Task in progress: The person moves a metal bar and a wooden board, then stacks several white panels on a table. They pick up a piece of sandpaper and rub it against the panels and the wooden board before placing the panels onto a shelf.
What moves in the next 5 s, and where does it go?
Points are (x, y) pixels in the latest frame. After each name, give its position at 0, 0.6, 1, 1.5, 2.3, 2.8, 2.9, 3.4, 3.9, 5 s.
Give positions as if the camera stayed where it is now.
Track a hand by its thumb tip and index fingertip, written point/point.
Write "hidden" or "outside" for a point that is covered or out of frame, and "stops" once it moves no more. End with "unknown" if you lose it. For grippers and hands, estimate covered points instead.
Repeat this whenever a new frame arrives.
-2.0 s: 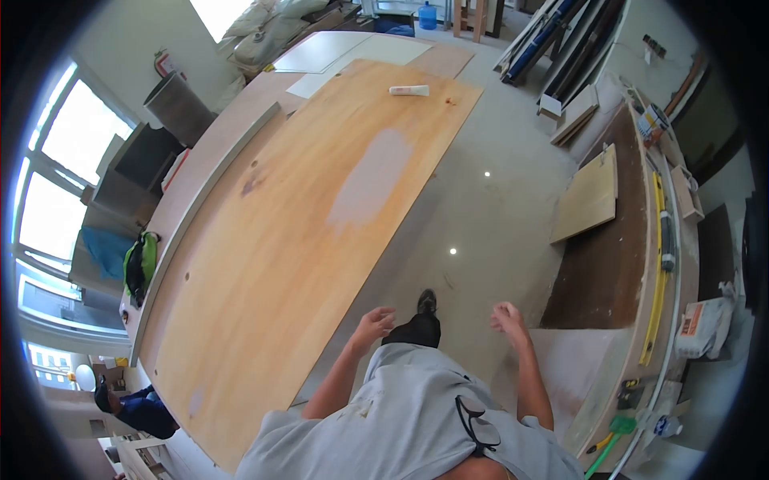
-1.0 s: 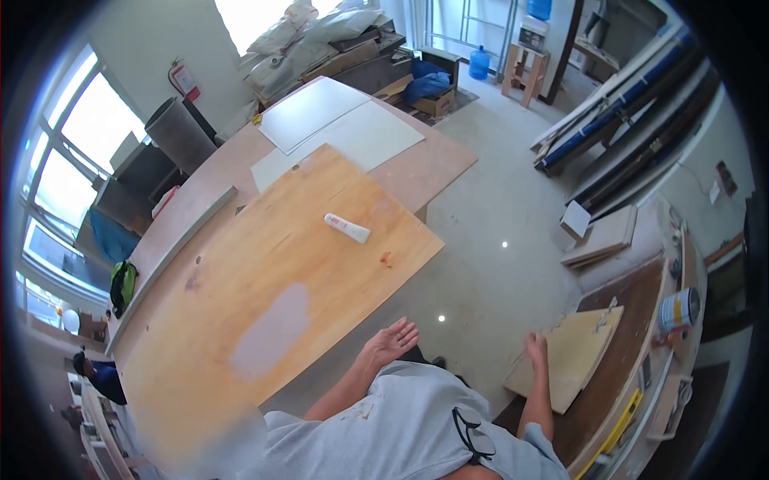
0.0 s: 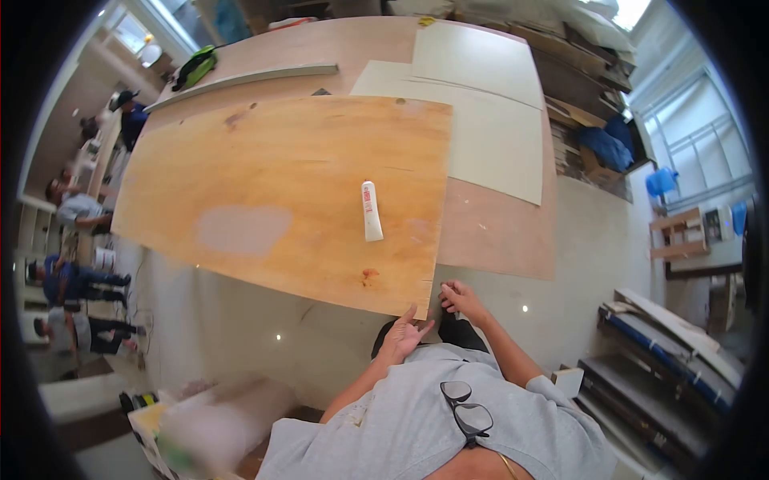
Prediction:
large plywood board: (294, 192) (290, 202) (279, 205) (261, 193) (294, 185) (306, 179) (306, 186) (312, 177) (312, 177) (319, 170)
small dark rectangular scraper: (321, 92) (321, 92) (321, 92) (317, 94) (420, 89) (519, 143) (504, 163) (502, 171) (547, 200) (547, 200)
white notched panel: (481, 134) (481, 134) (481, 134) (481, 134) (481, 134) (481, 134) (481, 134) (481, 134) (483, 131) (506, 154)
left hand: (414, 307)/(417, 303) (405, 316)/(409, 315) (379, 348)/(386, 347) (363, 338)/(379, 340) (375, 319)/(390, 317) (394, 304)/(407, 292) (396, 313)/(409, 300) (434, 328)/(439, 317) (482, 318)/(477, 313) (399, 303)/(406, 297)
right hand: (445, 287)/(443, 288) (447, 287)/(446, 290) (403, 155)/(403, 155) (317, 105)/(319, 87) (416, 92)/(430, 72) (510, 156)/(524, 133) (504, 178)/(513, 149) (515, 176)/(523, 158) (533, 162)/(530, 165) (563, 179)/(560, 178)

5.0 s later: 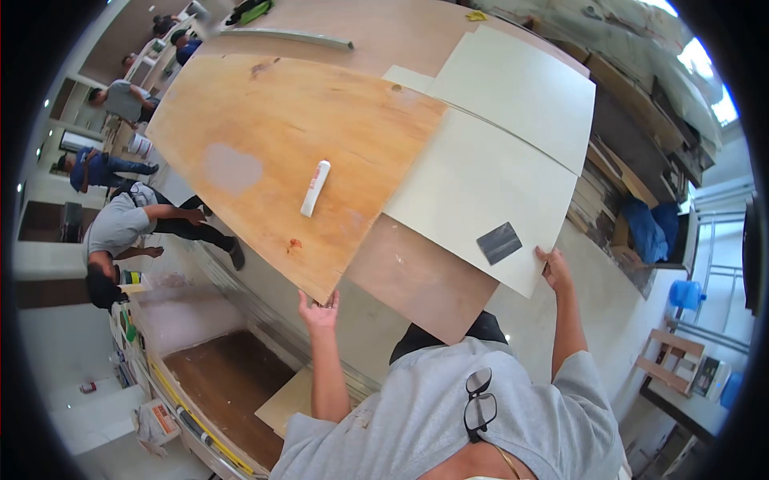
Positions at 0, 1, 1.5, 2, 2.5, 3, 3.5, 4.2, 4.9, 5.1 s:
stack of white panels: (519, 94) (520, 106) (523, 107) (544, 120) (541, 114) (518, 103) (511, 101) (528, 100) (543, 182) (526, 189)
left hand: (298, 289)/(317, 286) (367, 339)/(366, 338) (456, 387)/(448, 385) (457, 353)/(443, 355) (463, 345)/(454, 346) (512, 380)/(509, 378) (554, 353)/(545, 350) (555, 345)/(544, 348) (518, 346)/(510, 341) (514, 348)/(507, 341)
right hand: (538, 247)/(538, 244) (597, 133)/(589, 139) (594, 108)/(595, 107) (611, 133)/(605, 130) (608, 123)/(608, 118) (584, 109)/(583, 107) (582, 99)/(580, 99) (593, 113)/(588, 107) (615, 207)/(609, 200) (600, 212)/(593, 204)

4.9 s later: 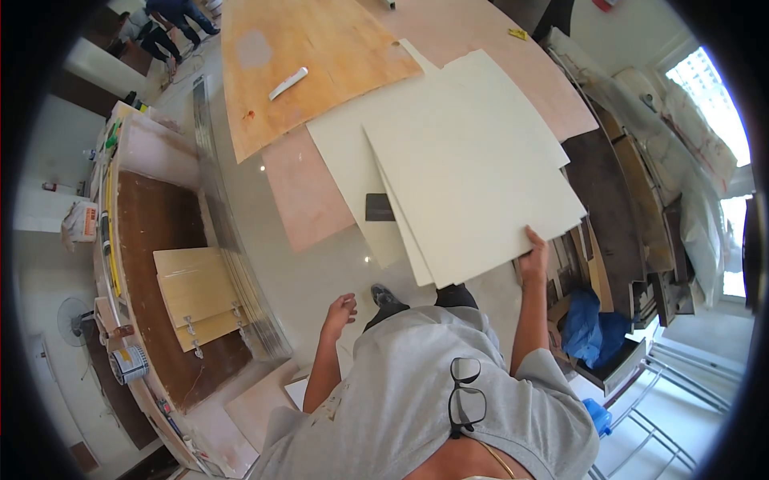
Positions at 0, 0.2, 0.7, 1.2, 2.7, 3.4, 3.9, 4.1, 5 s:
large plywood board: (303, 54) (303, 54) (303, 54) (303, 54) (299, 44) (305, 34) (305, 26) stops
stack of white panels: (471, 174) (447, 171) (436, 159) (433, 152) (464, 196) (489, 235) (492, 222) (493, 218) (515, 230)
white notched panel: (346, 162) (346, 162) (327, 151) (323, 137) (361, 109) (391, 132) (394, 129) (395, 130) (410, 128)
left hand: (354, 301)/(354, 295) (347, 297)/(348, 290) (319, 291)/(322, 288) (255, 188)/(259, 192) (247, 146)/(254, 155) (244, 148)/(255, 151) (270, 175)/(269, 177) (326, 218)/(325, 222) (433, 265)/(425, 245)
right hand: (528, 228)/(527, 221) (504, 220)/(504, 212) (485, 207)/(486, 200) (464, 216)/(459, 212) (512, 255)/(514, 252) (528, 309)/(533, 303) (530, 305)/(535, 298) (531, 302)/(536, 293) (532, 292)/(531, 279)

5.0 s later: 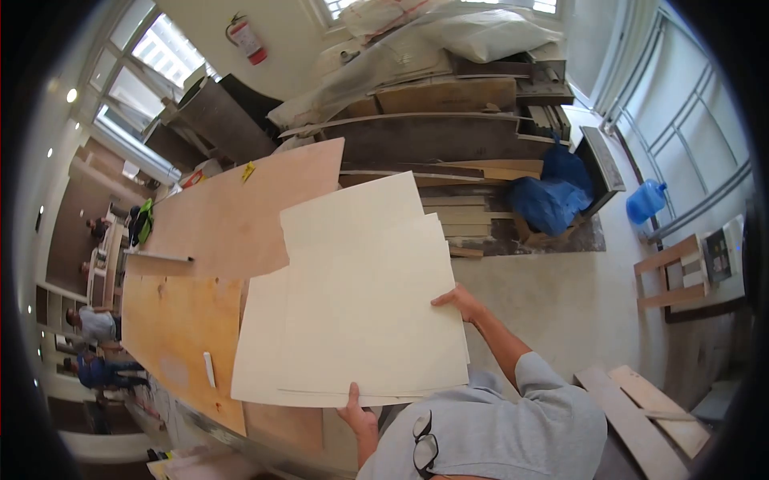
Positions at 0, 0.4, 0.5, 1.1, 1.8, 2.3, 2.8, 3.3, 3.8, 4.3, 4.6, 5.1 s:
stack of white panels: (367, 300) (336, 310) (331, 313) (283, 307) (276, 289) (280, 292) (231, 344) outside outside outside outside outside
white notched panel: (262, 336) (225, 336) (219, 335) (207, 324) hidden hidden hidden hidden hidden hidden hidden hidden
left hand: (355, 385)/(342, 379) (327, 370)/(317, 365) (318, 364)/(307, 358) (271, 356)/(272, 352) (282, 358)/(277, 355) (288, 348)/(271, 347) (282, 410)/(266, 414) outside outside outside outside outside
right hand: (434, 302)/(428, 292) (414, 290)/(413, 278) (406, 284)/(405, 272) (336, 300)/(342, 285) (359, 233)/(353, 241) (355, 228)/(348, 228) (309, 228)/(294, 224) (306, 441)/(300, 440) outside outside outside outside

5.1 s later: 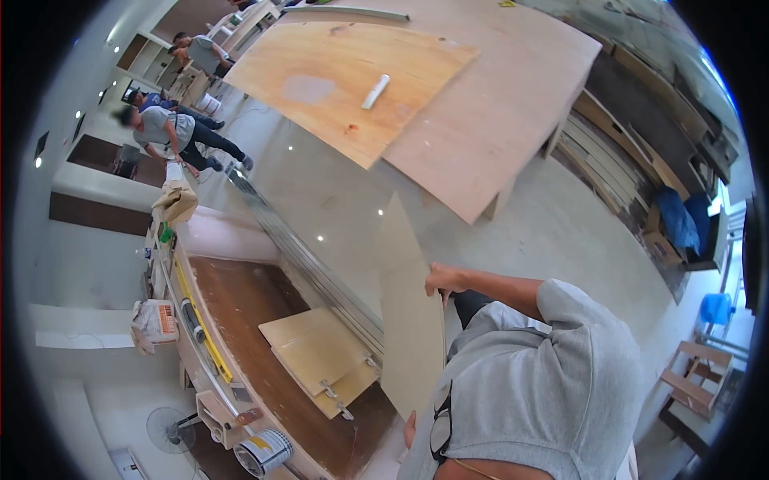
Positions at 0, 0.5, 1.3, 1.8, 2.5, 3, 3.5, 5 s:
stack of white panels: (408, 312) (492, 353) (663, 224) (724, 167) (701, 116) (682, 66) (656, 36) (634, 40)
left hand: (420, 411)/(419, 404) (466, 434)/(461, 425) (589, 276)/(580, 275) (623, 218)/(614, 212) (588, 165)/(582, 164) (599, 121)/(592, 120) (626, 83)/(619, 82) (628, 23)/(634, 32)
right hand: (431, 290)/(430, 292) (517, 339)/(511, 337) (701, 246)/(700, 240) (734, 188)/(733, 185) (729, 139)/(728, 137) unknown

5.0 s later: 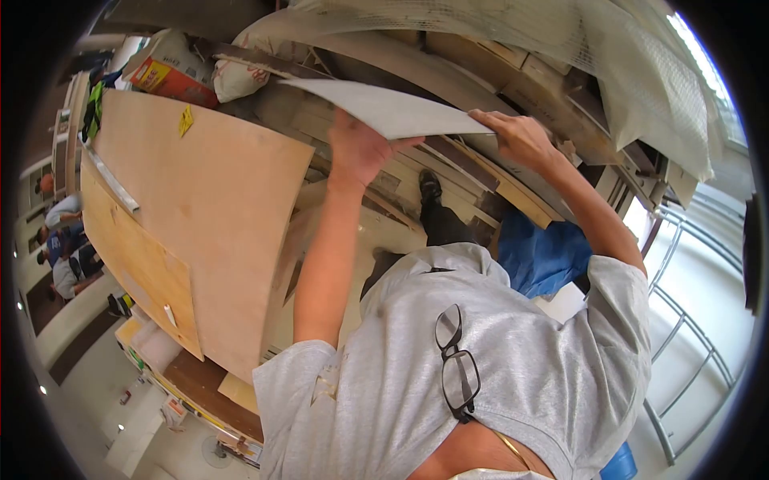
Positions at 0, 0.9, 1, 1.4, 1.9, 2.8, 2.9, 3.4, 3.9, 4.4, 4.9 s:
stack of white panels: (390, 110) (461, 160) (465, 161) (473, 156) (483, 120) (458, 135) (464, 130) (471, 123) stops
left hand: (344, 100)/(385, 95) (484, 163)/(486, 164) (496, 171)/(498, 173) (486, 140)/(487, 139) (477, 95)/(478, 96) (511, 136)/(510, 137) (519, 133)/(517, 136) (489, 135)/(482, 137) (373, 280)/(374, 264) (364, 325)/(366, 314) (409, 342)/(406, 329)
right hand: (504, 137)/(475, 112) (538, 187)/(535, 171) (545, 190)/(544, 176) (552, 194)/(553, 180) (547, 191)/(547, 177) (518, 171)/(526, 170) (526, 175)/(535, 178) (502, 219)/(510, 220) (457, 319)/(465, 315) (464, 338)/(470, 336) (456, 336)/(460, 334)

